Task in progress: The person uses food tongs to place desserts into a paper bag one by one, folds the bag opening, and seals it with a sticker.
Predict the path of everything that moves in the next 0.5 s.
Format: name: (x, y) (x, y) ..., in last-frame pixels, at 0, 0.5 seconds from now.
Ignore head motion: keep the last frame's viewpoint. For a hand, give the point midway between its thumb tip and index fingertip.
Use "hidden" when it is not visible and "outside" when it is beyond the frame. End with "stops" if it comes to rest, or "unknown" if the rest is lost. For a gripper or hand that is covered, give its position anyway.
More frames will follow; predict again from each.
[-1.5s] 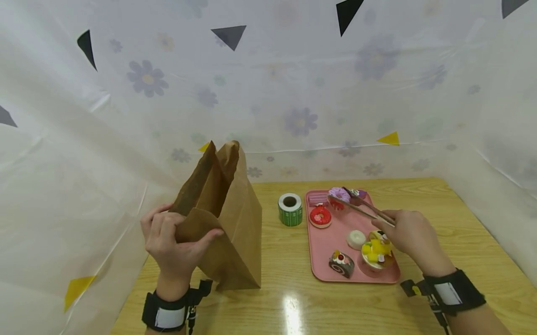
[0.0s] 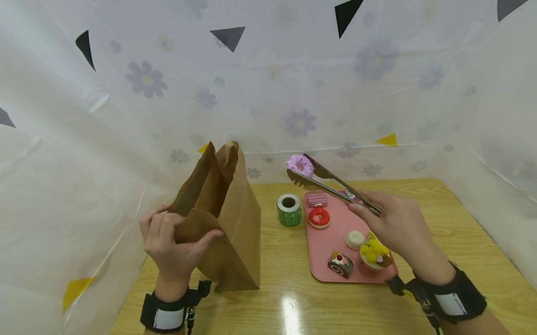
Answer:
metal food tongs: (334, 186) (304, 175)
purple sprinkled donut: (300, 167) (264, 153)
right hand: (353, 201) (326, 192)

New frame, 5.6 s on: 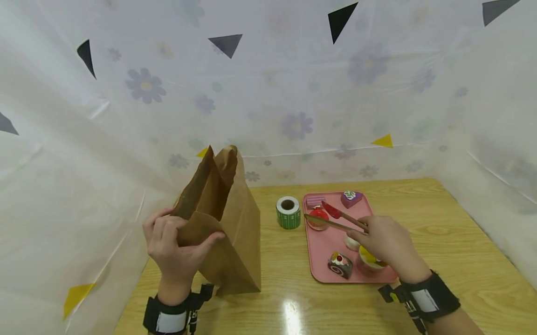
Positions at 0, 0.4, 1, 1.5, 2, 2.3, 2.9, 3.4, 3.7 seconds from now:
metal food tongs: (338, 220) (339, 224) (341, 225) (342, 217) (340, 204) (337, 200) (325, 189) (305, 176) (286, 172)
red glazed donut: (318, 219) (318, 219) (318, 218) (319, 207) (315, 190) (308, 182) (291, 169) (267, 152) (243, 148)
right hand: (354, 236) (355, 239) (355, 240) (357, 230) (357, 216) (355, 212) (344, 206) (329, 192) (309, 188)

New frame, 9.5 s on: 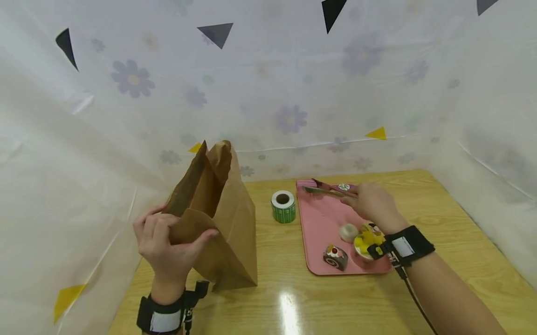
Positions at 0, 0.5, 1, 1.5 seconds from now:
metal food tongs: (332, 190) (332, 176) (322, 168) (303, 165)
pink layered cake slice: (307, 185) (299, 166) (281, 152) (251, 145)
right hand: (345, 198) (347, 185) (341, 178) (324, 179)

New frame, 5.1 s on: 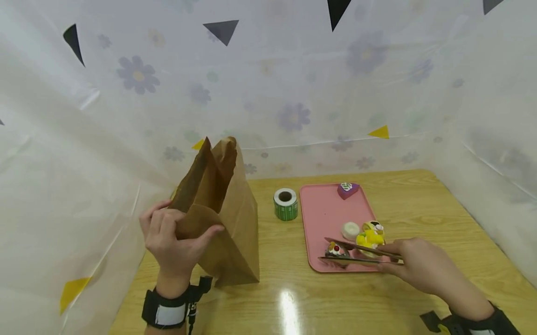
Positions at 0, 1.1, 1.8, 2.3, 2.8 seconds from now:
metal food tongs: (360, 254) (360, 231) (345, 183) (316, 165) (274, 153)
chocolate swiss roll cake: (337, 255) (334, 232) (314, 178) (281, 158) (238, 147)
right hand: (378, 260) (377, 239) (367, 196) (340, 176) (302, 166)

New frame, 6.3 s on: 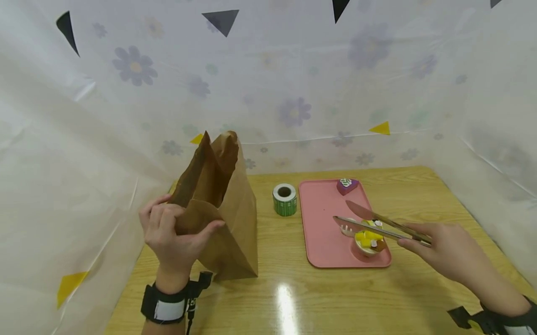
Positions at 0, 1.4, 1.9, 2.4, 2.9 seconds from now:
metal food tongs: (383, 226) (408, 253) (399, 247) (394, 225) (384, 190)
cupcake with yellow fruit topping: (368, 241) (369, 244) (354, 237) (351, 211) (339, 174)
right hand: (401, 234) (428, 259) (418, 257) (416, 237) (407, 201)

